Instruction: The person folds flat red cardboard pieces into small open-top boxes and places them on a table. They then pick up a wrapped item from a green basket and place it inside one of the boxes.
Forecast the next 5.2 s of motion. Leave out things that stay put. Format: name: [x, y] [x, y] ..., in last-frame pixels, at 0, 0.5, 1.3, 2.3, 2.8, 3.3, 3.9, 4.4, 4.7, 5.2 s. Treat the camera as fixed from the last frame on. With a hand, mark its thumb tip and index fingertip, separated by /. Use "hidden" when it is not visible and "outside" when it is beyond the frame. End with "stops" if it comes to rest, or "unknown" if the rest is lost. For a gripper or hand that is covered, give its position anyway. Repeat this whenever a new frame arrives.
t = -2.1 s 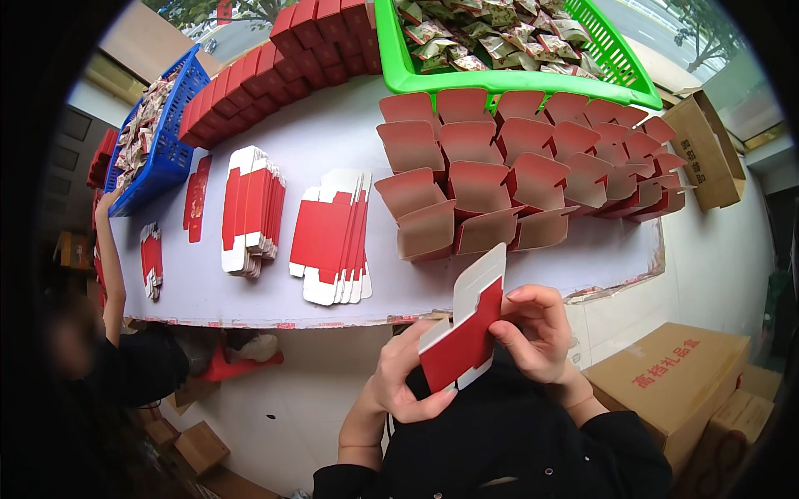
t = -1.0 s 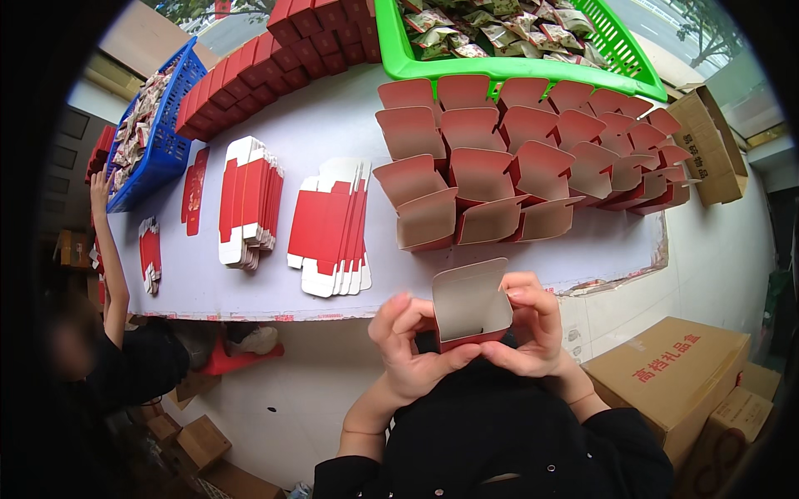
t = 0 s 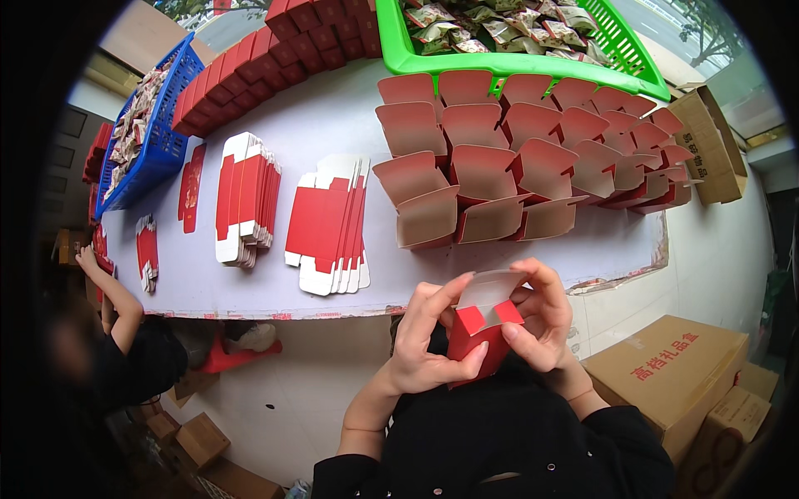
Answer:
red cardboard box: [482, 337] [476, 336] [489, 346] [591, 211] stops
red cardboard box: [316, 222] [316, 222] [316, 222] [286, 232] [474, 347] [518, 328] [489, 334] [481, 333] [481, 327] [497, 326]
left hand: [479, 345]/[468, 285] [481, 345]/[480, 310] [496, 357]/[497, 327] [325, 239]/[254, 246] [480, 344]/[394, 283] [496, 374]/[488, 311] [498, 379]/[501, 325] [492, 375]/[472, 327] [490, 360]/[445, 306] [495, 365]/[475, 297]
right hand: [502, 325]/[498, 272] [492, 327]/[484, 301] [514, 359]/[495, 317] [565, 245]/[575, 223] [517, 379]/[534, 296] [530, 318]/[547, 300] [478, 365]/[489, 318] [482, 369]/[491, 328] [484, 356]/[502, 286] [489, 331]/[499, 286]

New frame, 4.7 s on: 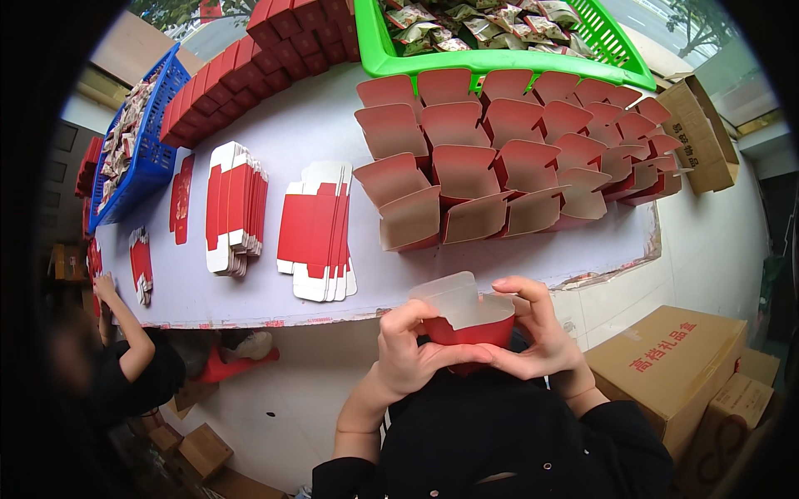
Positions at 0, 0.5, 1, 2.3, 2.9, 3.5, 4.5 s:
red cardboard box: [469, 327] [486, 325] [484, 351] [483, 348] [517, 341] [621, 205] [623, 203]
red cardboard box: [307, 227] [307, 227] [307, 227] [307, 227] [307, 227] [301, 232] [498, 312]
left hand: [483, 360]/[434, 306] [488, 364]/[465, 297] [487, 355]/[455, 324] [483, 366]/[483, 316] [440, 323]/[424, 293] [305, 238]/[266, 245] [479, 320]/[452, 286]
right hand: [476, 355]/[491, 285] [480, 330]/[488, 285] [510, 327]/[497, 298] [513, 331]/[493, 316] [547, 325]/[543, 300] [599, 236]/[605, 212] [515, 325]/[513, 306]

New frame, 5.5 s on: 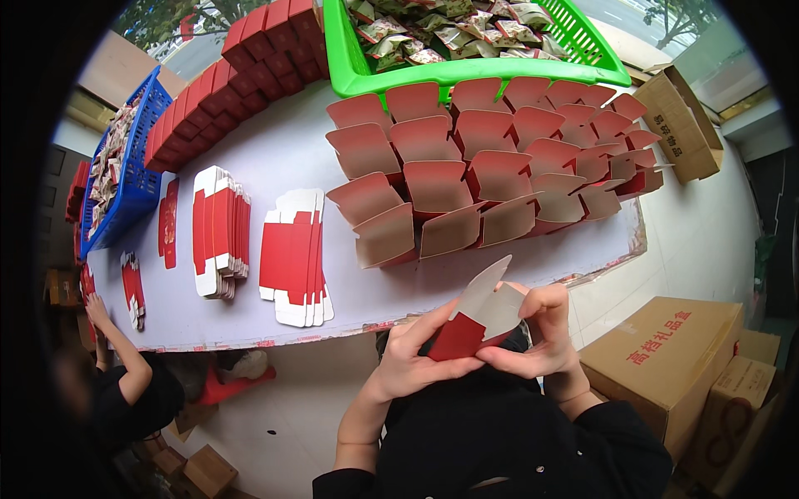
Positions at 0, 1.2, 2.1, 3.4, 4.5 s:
red cardboard box: [472, 327] [466, 341] [480, 342] [629, 195] [629, 195]
red cardboard box: [286, 256] [286, 256] [286, 256] [237, 324] [484, 327]
left hand: [473, 364]/[462, 297] [471, 351]/[439, 295] [478, 360]/[489, 323] [301, 323]/[226, 307] [452, 382]/[489, 314]
right hand: [483, 354]/[516, 295] [485, 335]/[473, 311] [493, 353]/[481, 313] [623, 236]/[630, 222] [473, 353]/[492, 306]

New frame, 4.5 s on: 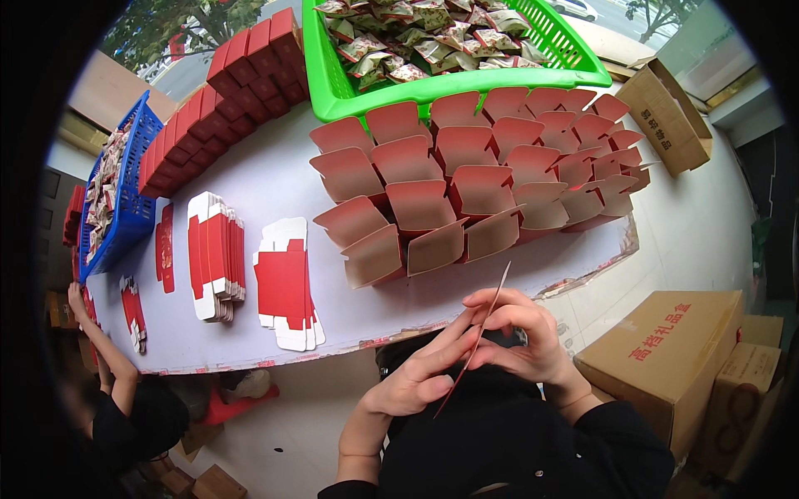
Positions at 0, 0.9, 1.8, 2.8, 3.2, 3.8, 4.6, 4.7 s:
red cardboard box: [474, 339] [467, 342] [465, 346] [461, 350] [462, 348] [642, 251] [639, 210] [639, 209]
red cardboard box: [281, 282] [281, 282] [281, 282] [281, 282] [281, 282] [284, 278] [251, 295] [246, 301]
left hand: [447, 393]/[481, 325] [471, 363]/[442, 308] [467, 370]/[439, 300] [468, 365]/[440, 313] [469, 357]/[467, 338] [271, 290]/[249, 294] [284, 288]/[222, 297] [282, 293]/[221, 301]
right hand: [467, 363]/[482, 317] [476, 355]/[485, 309] [502, 335]/[488, 303] [485, 331]/[470, 316] [486, 356]/[473, 331] [629, 252]/[643, 232] [615, 233]/[622, 211] [616, 232]/[624, 211]

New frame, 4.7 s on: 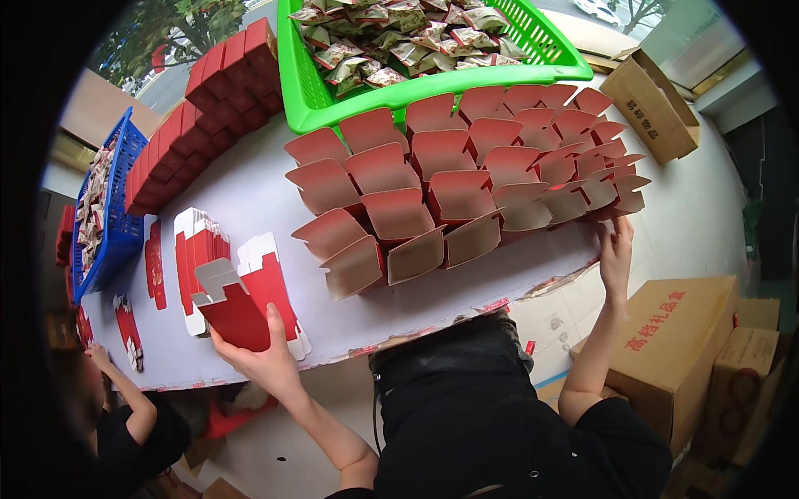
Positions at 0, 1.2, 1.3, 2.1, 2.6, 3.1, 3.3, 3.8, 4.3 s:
red cardboard box: [235, 317] [442, 343] [445, 341] [438, 354] [443, 358] [446, 358] [433, 358] [432, 364] [430, 370]
left hand: [270, 306]/[211, 317] [453, 340]/[432, 329] [460, 342]/[418, 319] [449, 371]/[412, 317] [463, 359]/[435, 341] [460, 363]/[434, 343] [455, 363]/[422, 338] [463, 370]/[442, 340] [460, 374]/[440, 331]
right hand: [604, 226]/[612, 204] [444, 366]/[448, 340] [445, 367]/[455, 341] [462, 384]/[487, 307] [465, 356]/[460, 325] [471, 349]/[455, 324] [456, 356]/[442, 332] [468, 349]/[455, 338] [468, 343]/[459, 334]

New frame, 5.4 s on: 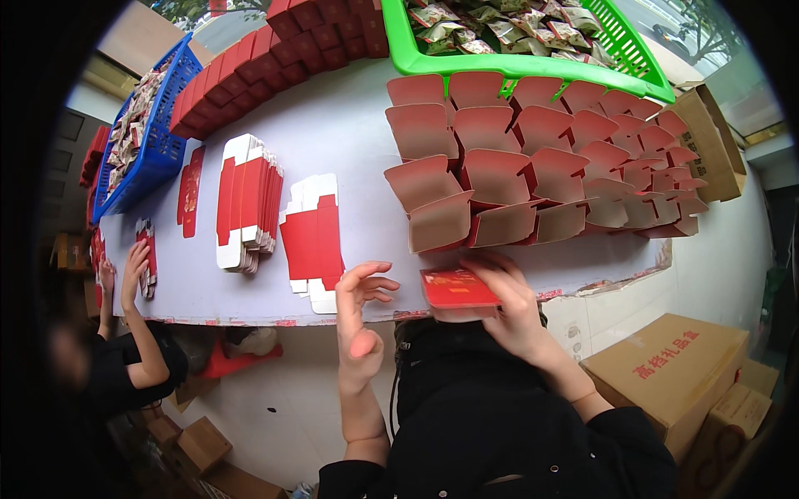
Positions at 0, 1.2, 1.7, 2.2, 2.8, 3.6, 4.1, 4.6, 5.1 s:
red cardboard box: [459, 293] [439, 267] stops
red cardboard box: [311, 242] [297, 248] [442, 380] [476, 343] [486, 346] [509, 348] [507, 345] stops
left hand: [372, 351]/[373, 264] [319, 255]/[270, 260] [399, 387]/[361, 376] [478, 412]/[469, 374] [482, 376]/[474, 309] [498, 366]/[484, 324] [496, 356]/[485, 335] [503, 365]/[464, 338] [492, 360]/[502, 339]
right hand: [474, 295]/[468, 262] [485, 291]/[493, 283] [462, 387]/[485, 361] [474, 375]/[471, 343] [495, 378]/[520, 306] [528, 344]/[524, 321] [527, 340]/[522, 318] [507, 337]/[502, 316] [510, 358]/[509, 336]

